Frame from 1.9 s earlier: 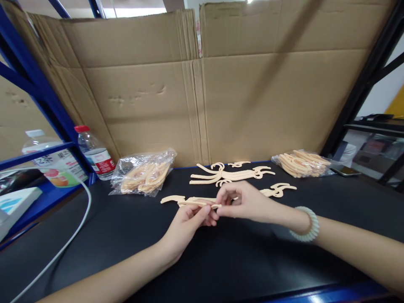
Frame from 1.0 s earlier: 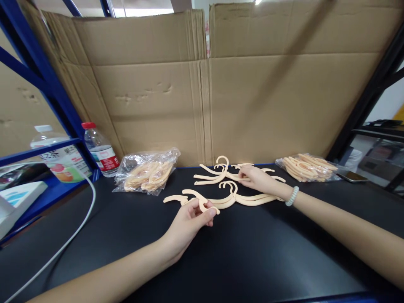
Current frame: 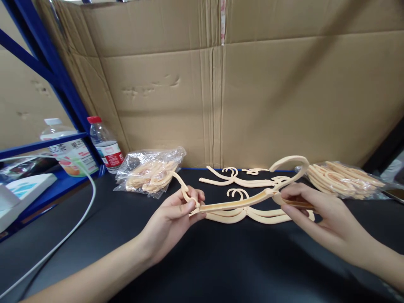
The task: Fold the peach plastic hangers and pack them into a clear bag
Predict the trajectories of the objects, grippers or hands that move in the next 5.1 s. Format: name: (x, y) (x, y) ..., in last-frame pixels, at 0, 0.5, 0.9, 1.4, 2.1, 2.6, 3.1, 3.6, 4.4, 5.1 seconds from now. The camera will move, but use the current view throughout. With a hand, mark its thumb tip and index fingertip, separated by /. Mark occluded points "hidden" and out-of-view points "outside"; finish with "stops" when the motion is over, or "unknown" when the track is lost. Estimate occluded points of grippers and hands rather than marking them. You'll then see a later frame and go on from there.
peach plastic folding hanger: (274, 193) (277, 196) (273, 199) (272, 199) (266, 205) (259, 192) (264, 180) (247, 209) (246, 215) (246, 209)
small peach hanger end piece: (186, 192) (188, 191) (189, 193) (187, 194) (186, 196) (182, 198) (186, 193) (181, 225) (185, 219) (186, 219)
left hand: (200, 201)/(194, 202) (201, 205)/(196, 204) (202, 209)/(198, 207) (202, 206)/(195, 207) (202, 220)/(194, 212) (199, 212)/(191, 210) (212, 216)/(210, 223) (231, 293)/(253, 288) (228, 291)/(255, 284) (224, 265)/(240, 251)
right hand: (285, 205)/(279, 201) (288, 205)/(282, 198) (288, 207)/(281, 202) (286, 207)/(279, 201) (284, 213)/(277, 209) (280, 212)/(273, 203) (280, 200)/(273, 193) (270, 223)/(266, 226) (272, 224)/(274, 228) (273, 218)/(264, 212)

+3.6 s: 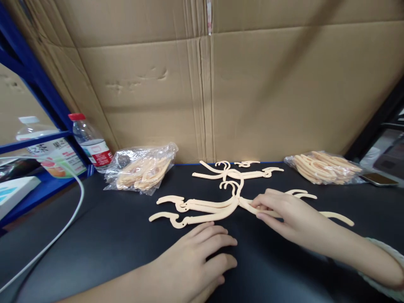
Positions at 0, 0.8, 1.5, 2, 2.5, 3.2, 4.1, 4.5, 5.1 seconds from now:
small peach hanger end piece: (172, 218) (174, 213) (174, 213) (174, 211) (175, 210) hidden (176, 204) stops
left hand: (222, 276)/(243, 270) (219, 275)/(244, 267) (216, 252)/(231, 238) (216, 251)/(229, 235) (214, 250)/(232, 236) (193, 217)/(203, 196) (220, 265)/(238, 239) (217, 261)/(236, 237) (216, 261)/(237, 238)
right hand: (259, 211)/(256, 214) (261, 212)/(263, 216) (263, 207)/(254, 201) (262, 206)/(255, 204) (262, 206)/(253, 201) (262, 207)/(254, 203) (262, 208)/(254, 202) (262, 208)/(254, 203) (257, 226)/(261, 232)

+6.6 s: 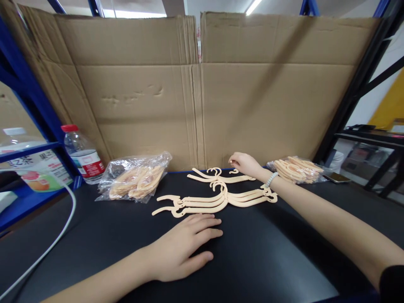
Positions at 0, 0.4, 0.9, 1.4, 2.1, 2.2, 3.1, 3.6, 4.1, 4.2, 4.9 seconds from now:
peach plastic folding hanger: (216, 178) (216, 178) (216, 178) (217, 178) (248, 174) (249, 176) (253, 189) (253, 192) (253, 192) (253, 192) (250, 196)
small peach hanger end piece: (233, 162) (214, 194) (194, 212) (192, 209) (174, 200) (172, 197) (168, 189) (175, 190) (178, 192) (178, 193) (178, 198)
left hand: (209, 257)/(226, 239) (212, 220)/(217, 212) (205, 209)/(207, 220) (209, 214)/(204, 219) (195, 201)/(190, 209) (193, 200)/(187, 208) (190, 196)/(187, 198) (191, 197)/(187, 204) (193, 203)/(189, 205) (194, 203)/(189, 206) (197, 212)/(187, 213)
right hand: (233, 163)/(228, 165) (217, 193)/(214, 192) (222, 181)/(220, 183) (232, 181)/(233, 182) (259, 190)/(254, 185) (258, 193)/(254, 189) (259, 199)/(256, 196) (260, 201)/(256, 197) (259, 201)/(256, 196) (259, 201)/(257, 197) (258, 204)/(255, 200)

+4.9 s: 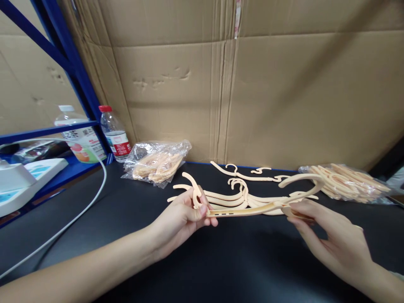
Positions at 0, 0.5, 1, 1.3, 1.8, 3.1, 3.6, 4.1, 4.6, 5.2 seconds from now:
peach plastic folding hanger: (282, 205) (276, 203) (274, 201) (276, 191) (268, 187) (254, 203) (253, 203) (254, 202) (254, 204) (252, 207)
small peach hanger end piece: (196, 190) (193, 190) (187, 190) (187, 195) (190, 200) (189, 200) (190, 196) stops
left hand: (215, 210)/(203, 208) (212, 211)/(200, 204) (212, 206)/(200, 204) (213, 203)/(200, 201) (239, 280)/(266, 280) (230, 277)/(247, 244) (231, 272)/(245, 242) (230, 272)/(246, 241) (227, 265)/(248, 242) (226, 263)/(252, 247)
right hand: (292, 216)/(288, 211) (292, 219)/(287, 213) (290, 219)/(285, 212) (288, 214)/(283, 206) (284, 211)/(277, 203) (278, 213)/(271, 216) (278, 213)/(271, 218) (277, 213)/(270, 218) (277, 213)/(271, 218) (269, 169)/(264, 171)

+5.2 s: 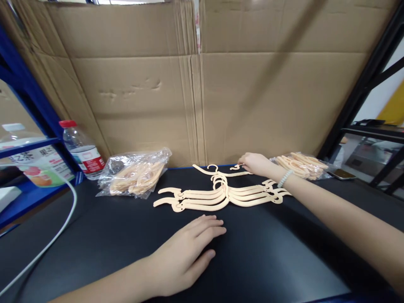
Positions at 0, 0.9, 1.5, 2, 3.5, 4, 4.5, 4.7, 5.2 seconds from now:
peach plastic folding hanger: (215, 173) (215, 173) (215, 173) (216, 172) (256, 190) (258, 193) (255, 199) (254, 199) (247, 190)
small peach hanger end piece: (239, 166) (239, 168) (197, 210) (190, 216) (176, 189) (178, 190) (179, 197) (177, 197) (172, 203)
left hand: (210, 254)/(231, 234) (211, 246)/(221, 217) (207, 211)/(202, 219) (212, 221)/(201, 223) (190, 199)/(186, 203) (193, 201)/(191, 203) (200, 212)/(188, 212) (198, 213)/(187, 212) (198, 207)/(187, 209)
right hand: (244, 165)/(240, 168) (240, 167)/(234, 168) (220, 190)/(212, 183) (228, 173)/(229, 175) (263, 194)/(253, 190) (263, 196)/(253, 194) (261, 200)/(251, 201) (261, 202)/(252, 205) (257, 201)/(248, 192)

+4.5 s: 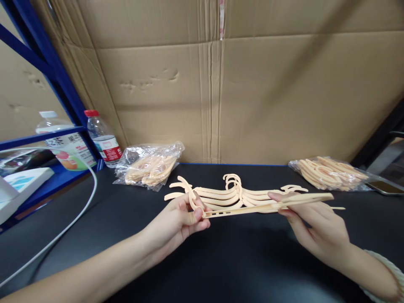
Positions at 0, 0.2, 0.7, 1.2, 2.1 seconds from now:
peach plastic folding hanger: (278, 206) (276, 206) (268, 195) (258, 187) (248, 203)
small peach hanger end piece: (191, 194) (189, 194) (183, 199) (187, 210) (187, 204)
left hand: (213, 213)/(200, 210) (211, 214)/(198, 210) (212, 207)/(199, 207) (240, 281)/(259, 291) (231, 275)/(239, 236)
right hand: (285, 208)/(272, 207) (284, 211)/(274, 212) (278, 209)/(269, 196) (272, 202)/(261, 193) (268, 211)/(255, 205)

